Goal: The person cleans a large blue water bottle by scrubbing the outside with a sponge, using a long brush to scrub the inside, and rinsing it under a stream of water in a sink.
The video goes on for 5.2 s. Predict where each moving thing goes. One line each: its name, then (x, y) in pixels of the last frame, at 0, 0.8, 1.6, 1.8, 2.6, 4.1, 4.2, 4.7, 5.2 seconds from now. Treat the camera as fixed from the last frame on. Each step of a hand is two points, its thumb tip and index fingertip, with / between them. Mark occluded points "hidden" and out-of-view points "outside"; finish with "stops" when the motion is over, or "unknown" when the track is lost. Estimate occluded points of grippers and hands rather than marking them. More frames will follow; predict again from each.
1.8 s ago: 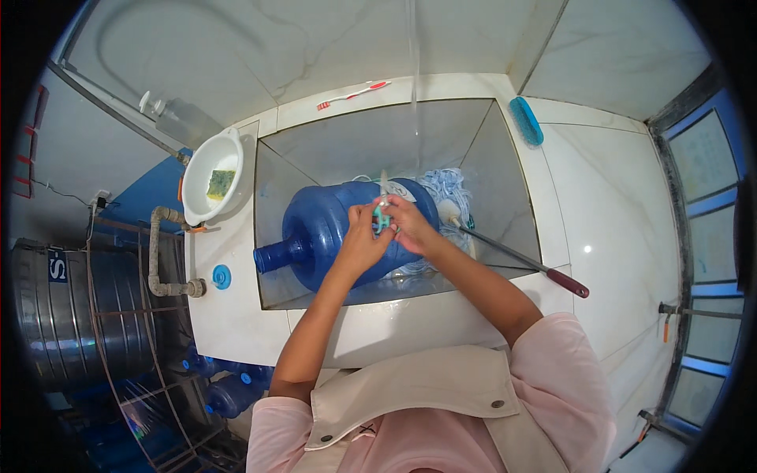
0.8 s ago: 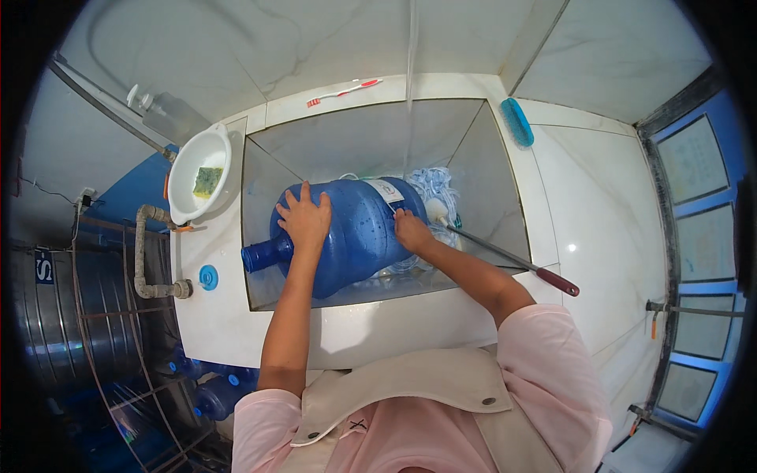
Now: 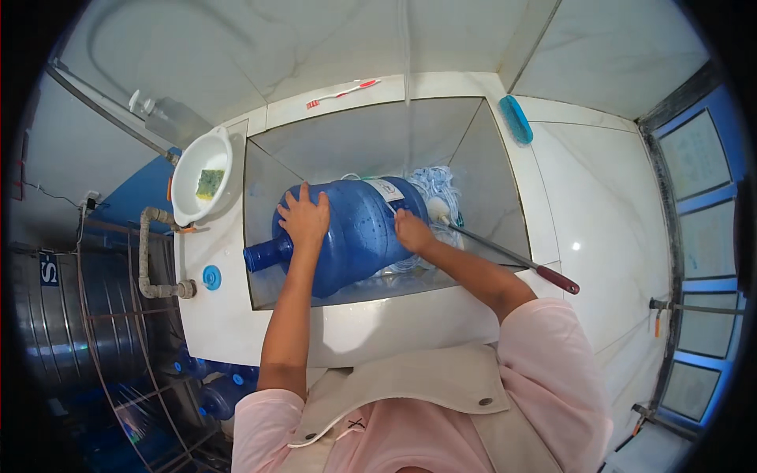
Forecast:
small teal-handled scissors: (396, 214) (398, 195) (394, 188) (396, 190) (403, 215) stops
right hand: (400, 222)/(403, 220) (399, 202)/(396, 199) (392, 202)/(394, 201) (393, 202)/(396, 200) (403, 214)/(407, 214) stops

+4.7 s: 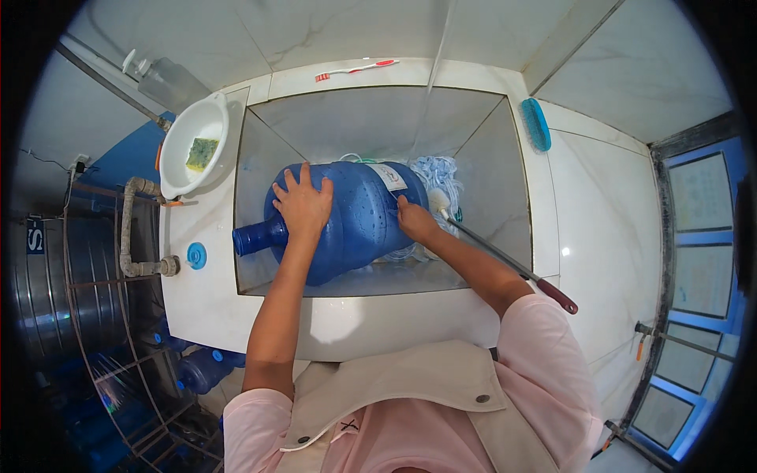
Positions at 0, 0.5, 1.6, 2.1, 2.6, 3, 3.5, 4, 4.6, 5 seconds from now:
small teal-handled scissors: (399, 202) (397, 200) (399, 199) (397, 182) (396, 177) (393, 176) (403, 183) (395, 174) (403, 183) (389, 179)
left hand: (325, 180)/(303, 162) (321, 178)/(300, 162) (322, 178)/(300, 162) (322, 179)/(300, 163) (324, 178)/(301, 163) (324, 179)/(301, 164) (326, 178)/(302, 163) (326, 179)/(303, 163) (353, 184)/(352, 167) (387, 185)/(386, 182)
right hand: (399, 207)/(403, 206) (396, 206)/(401, 202) (396, 204)/(401, 202) (396, 190)/(399, 181) (390, 184)/(392, 184) (394, 189)/(392, 183) (391, 188)/(394, 184) (396, 188)/(393, 182) (388, 186)/(389, 183) (391, 183)/(393, 184)

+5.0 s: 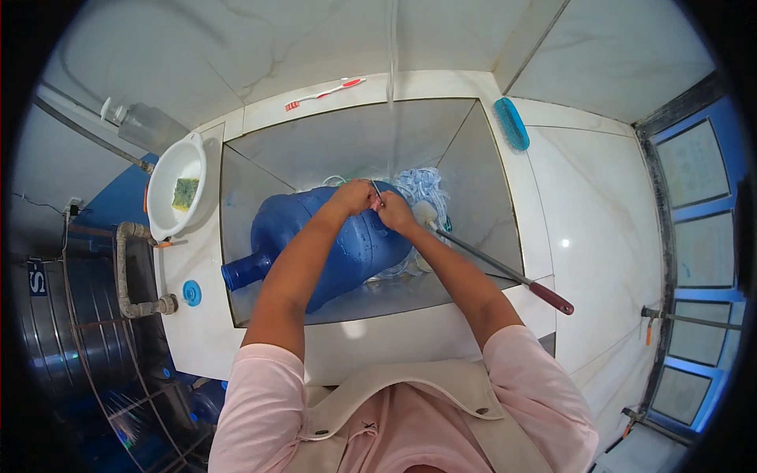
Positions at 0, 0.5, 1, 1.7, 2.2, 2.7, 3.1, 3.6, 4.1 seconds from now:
small teal-handled scissors: (380, 196) (380, 187) (386, 190) (384, 205) (397, 200) (384, 199) (378, 185) (374, 182) (387, 181)
left hand: (378, 202)/(377, 199) (375, 194)/(375, 191) (353, 190)/(348, 187) (347, 185)/(331, 187) (352, 185)/(337, 186) (342, 189)/(332, 187) (340, 178)/(331, 182) stops
right hand: (382, 200)/(384, 200) (383, 195)/(381, 191) (384, 193)/(389, 197) (383, 204)/(390, 215) (390, 197)/(396, 209) (381, 197)/(388, 207) (375, 198)/(374, 195) stops

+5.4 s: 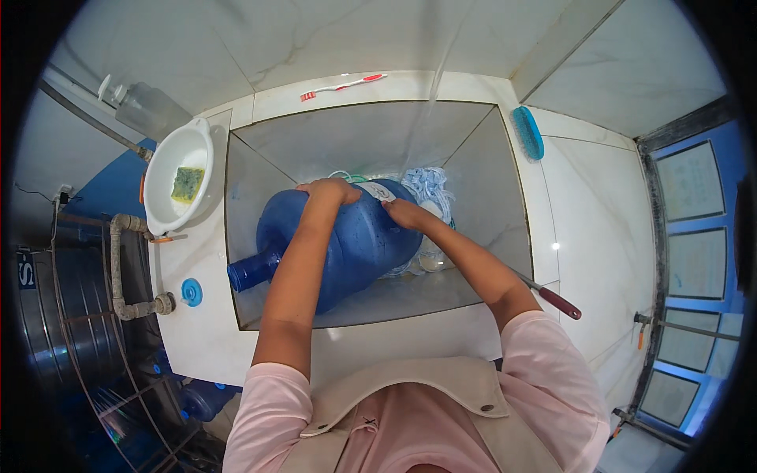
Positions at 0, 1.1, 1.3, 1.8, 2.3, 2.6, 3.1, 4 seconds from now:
left hand: (351, 195)/(337, 190) (349, 197)/(337, 191) (345, 198)/(333, 192) (347, 197)/(337, 190) (360, 199)/(358, 191) (369, 199)/(367, 192) (369, 198)/(366, 191) (376, 202)/(373, 196)
right hand: (379, 201)/(384, 210) (379, 200)/(388, 212) (377, 203)/(387, 219) (379, 202)/(387, 215) (374, 199)/(378, 200) (376, 197)/(379, 196) (376, 201)/(379, 196) (386, 195)/(388, 194)

